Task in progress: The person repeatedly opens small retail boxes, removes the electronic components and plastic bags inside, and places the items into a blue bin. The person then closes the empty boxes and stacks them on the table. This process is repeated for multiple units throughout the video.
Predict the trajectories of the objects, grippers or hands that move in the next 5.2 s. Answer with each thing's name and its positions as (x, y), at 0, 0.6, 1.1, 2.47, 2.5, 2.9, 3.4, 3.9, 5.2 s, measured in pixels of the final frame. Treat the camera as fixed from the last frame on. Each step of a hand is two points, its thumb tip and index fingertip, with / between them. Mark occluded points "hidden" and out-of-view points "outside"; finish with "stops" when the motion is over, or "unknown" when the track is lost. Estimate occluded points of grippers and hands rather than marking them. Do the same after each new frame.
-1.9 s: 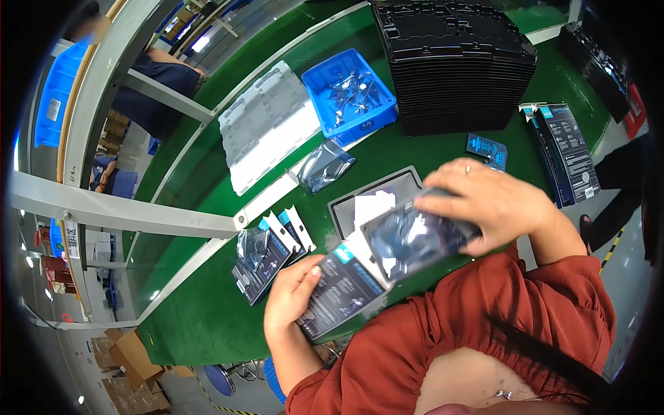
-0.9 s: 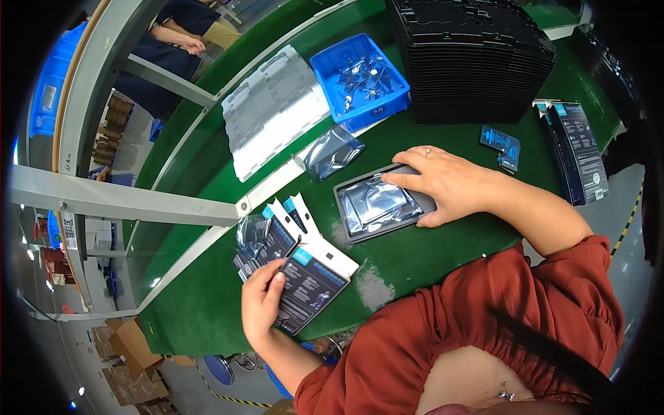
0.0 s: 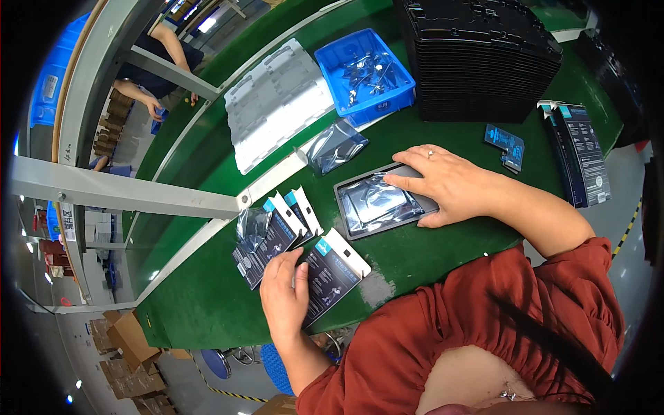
dark printed retail box: (327, 276) (300, 289) stops
silver antistatic bag: (378, 202) (383, 201) (376, 201) (351, 183) (354, 189) (405, 233) (403, 267) (392, 276) (391, 270)
blue circuit board: hidden hidden hidden (349, 179) (347, 181) (408, 233) (401, 254) (395, 275) (394, 267)
left hand: (304, 265)/(299, 250) (372, 250)/(365, 218) (396, 250)/(395, 242) (329, 187)/(335, 169) (322, 188)/(329, 170) (388, 213)/(390, 210) (404, 238)/(397, 239) (393, 234)/(393, 239) (388, 225)/(391, 229)
right hand: (425, 220)/(390, 178) (414, 224)/(393, 172) (399, 197)/(394, 161) (405, 222)/(391, 185) (401, 237)/(388, 201) (412, 210)/(397, 189) (415, 240)/(424, 233) (448, 295)/(465, 287) (419, 261)/(410, 248)

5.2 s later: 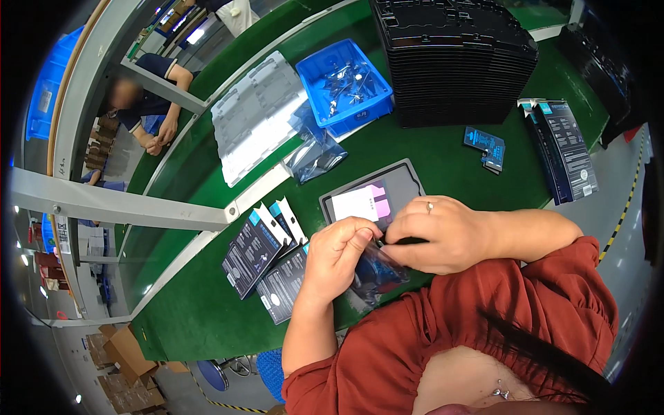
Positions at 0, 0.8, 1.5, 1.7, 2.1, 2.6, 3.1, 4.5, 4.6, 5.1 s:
dark printed retail box: (284, 284) (284, 284) (284, 284) (284, 284) (284, 284) (284, 284) (284, 284) (260, 251) (257, 240) (236, 251)
silver antistatic bag: (376, 275) (392, 287) (385, 248) (355, 254) (250, 242) (291, 159) (252, 193) stops
blue circuit board: (376, 272) (389, 249) (399, 231) (444, 173) (479, 141) stops
bunch of open retail boxes: (258, 248) (258, 248) (258, 248) (258, 248) (258, 248) (258, 248) (268, 238) (285, 223) (286, 225) (254, 251)
left hand: (369, 231)/(372, 235) (394, 225)/(390, 225) (369, 235)/(363, 227) (332, 237)/(331, 234) (224, 234)/(227, 235) (257, 159)/(257, 152) (280, 275)/(248, 218) (282, 285)/(246, 234) (275, 272)/(246, 216) (292, 246)/(282, 217)
right hand: (401, 265)/(391, 253) (397, 267)/(396, 263) (413, 222)/(420, 220) (467, 161)/(467, 169) (504, 133)/(507, 132) (461, 162)/(461, 157) (463, 170)/(461, 165) (462, 179)/(459, 176) stops

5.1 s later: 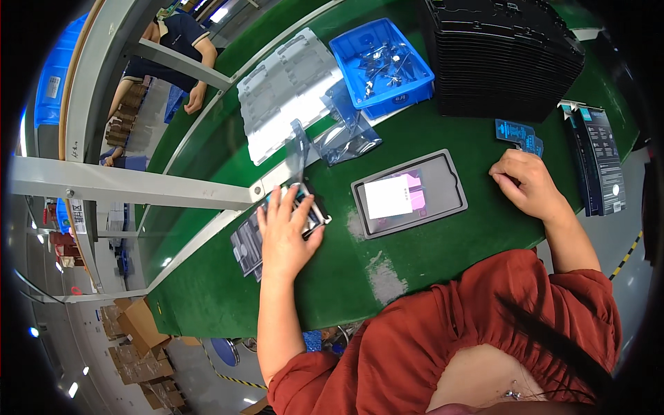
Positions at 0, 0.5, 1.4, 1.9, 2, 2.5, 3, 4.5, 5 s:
dark printed retail box: (259, 237) (239, 260) (230, 272) (235, 256) (236, 255) (249, 274) stops
bunch of open retail boxes: (278, 233) (246, 262) (234, 276) (247, 267) (247, 268) (251, 271) (262, 277) stops
dark printed retail box: (602, 159) (602, 159) (602, 159) (602, 159) (602, 159) (602, 159) (592, 137) (610, 145) (404, 189)
stack of dark retail boxes: (582, 163) (582, 163) (582, 163) (582, 163) (582, 163) (582, 163) (578, 148) (594, 107) (594, 107)
left hand: (318, 230)/(309, 199) (275, 233)/(259, 212) (247, 216)/(223, 212) (245, 261)/(213, 251) (247, 260)/(214, 249) (240, 224)/(215, 208) (395, 235)/(389, 203) (418, 262)/(416, 222) (343, 207)/(344, 172)
right hand: (499, 176)/(497, 173) (499, 176)/(496, 173) (498, 176)/(495, 173) (497, 181)/(496, 178) (494, 182)/(493, 178) (559, 161)/(563, 153) (582, 192)/(596, 147) (583, 191)/(612, 159) (454, 265)/(455, 239)

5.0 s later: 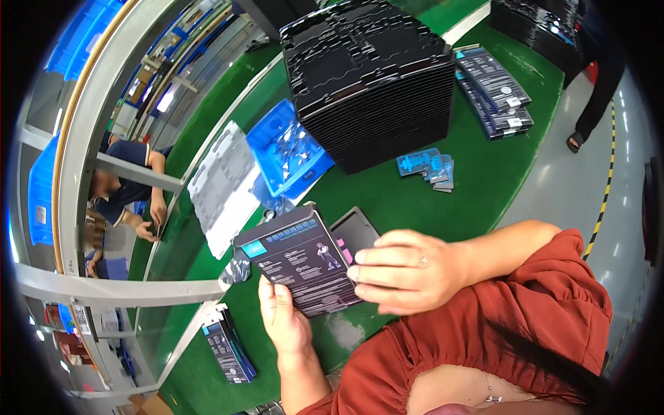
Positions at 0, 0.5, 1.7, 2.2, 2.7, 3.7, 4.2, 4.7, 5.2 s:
dark printed retail box: (302, 265) (340, 307) (334, 334) (218, 353) (219, 347) stops
gray plastic insert tray: hidden hidden (374, 299) (345, 253) (348, 269) (329, 264) (322, 247) stops
silver antistatic bag: hidden hidden (369, 301) (340, 254) (342, 272) (253, 299) (299, 287) (315, 246) (325, 304)
left hand: (277, 285)/(275, 256) (310, 298)/(321, 286) (312, 317)/(314, 310) (196, 357)/(201, 354) (313, 293)/(295, 267) (227, 305)/(222, 301) (267, 284)/(267, 278) (312, 276)/(268, 259) (287, 276)/(292, 268)
right hand: (381, 305)/(365, 286) (378, 287)/(364, 283) (417, 301)/(358, 288) (401, 258)/(347, 220) (400, 275)/(345, 247) (370, 270)/(338, 256) (366, 278)/(327, 252) (334, 247)/(334, 242) (351, 317)/(343, 302)

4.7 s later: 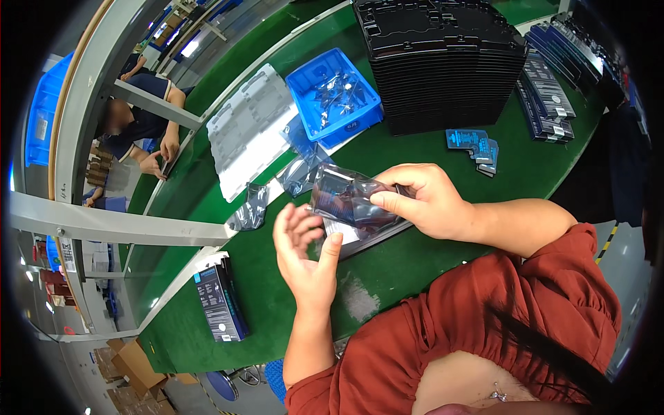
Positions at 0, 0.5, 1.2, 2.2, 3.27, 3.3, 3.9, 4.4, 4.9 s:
silver antistatic bag: (353, 198) (348, 266) (382, 307) (348, 261) (360, 245) (360, 245) (360, 256) (366, 241) (291, 260)
blue circuit board: (342, 199) hidden hidden (343, 258) (358, 242) (358, 242) (364, 252) (377, 231) (475, 137)
left hand: (341, 231)/(294, 205) (311, 227)/(318, 219) (386, 268)/(386, 270) (314, 232)/(320, 226) (365, 258)/(357, 254) (365, 260)/(356, 257) (365, 261)/(357, 259) (375, 254)/(336, 219) (261, 253)/(254, 241)
right hand: (374, 203)/(372, 198) (373, 284)/(368, 266) (398, 280)/(413, 266) (356, 240)/(348, 237) (368, 228)/(374, 229) (371, 227)/(375, 225) (382, 257)/(370, 247) (380, 229)/(368, 208) (494, 123)/(488, 111)

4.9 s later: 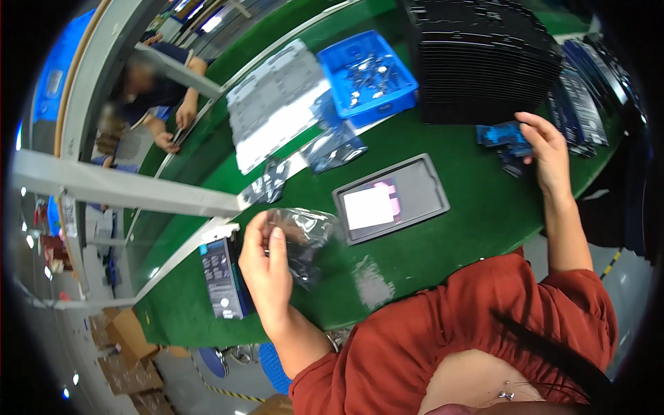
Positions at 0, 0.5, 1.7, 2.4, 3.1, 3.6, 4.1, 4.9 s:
silver antistatic bag: (305, 240) (237, 251) (280, 192) stops
dark printed retail box: hidden hidden (583, 87) (406, 249) (402, 285) (369, 291) (374, 287) (363, 287)
left hand: (275, 229)/(269, 216) (211, 247)/(210, 243) (364, 226)/(356, 198) (369, 232)/(376, 216) (385, 259)/(390, 250) (351, 264)/(356, 258) (358, 263)/(365, 256) (346, 267)/(350, 261)
right hand: (523, 125)/(517, 113) (518, 139)/(517, 125) (575, 155)/(610, 116) (441, 228)/(435, 212) (460, 284)/(447, 279) (472, 283)/(466, 262) (454, 295)/(452, 269) (456, 271)/(407, 244)

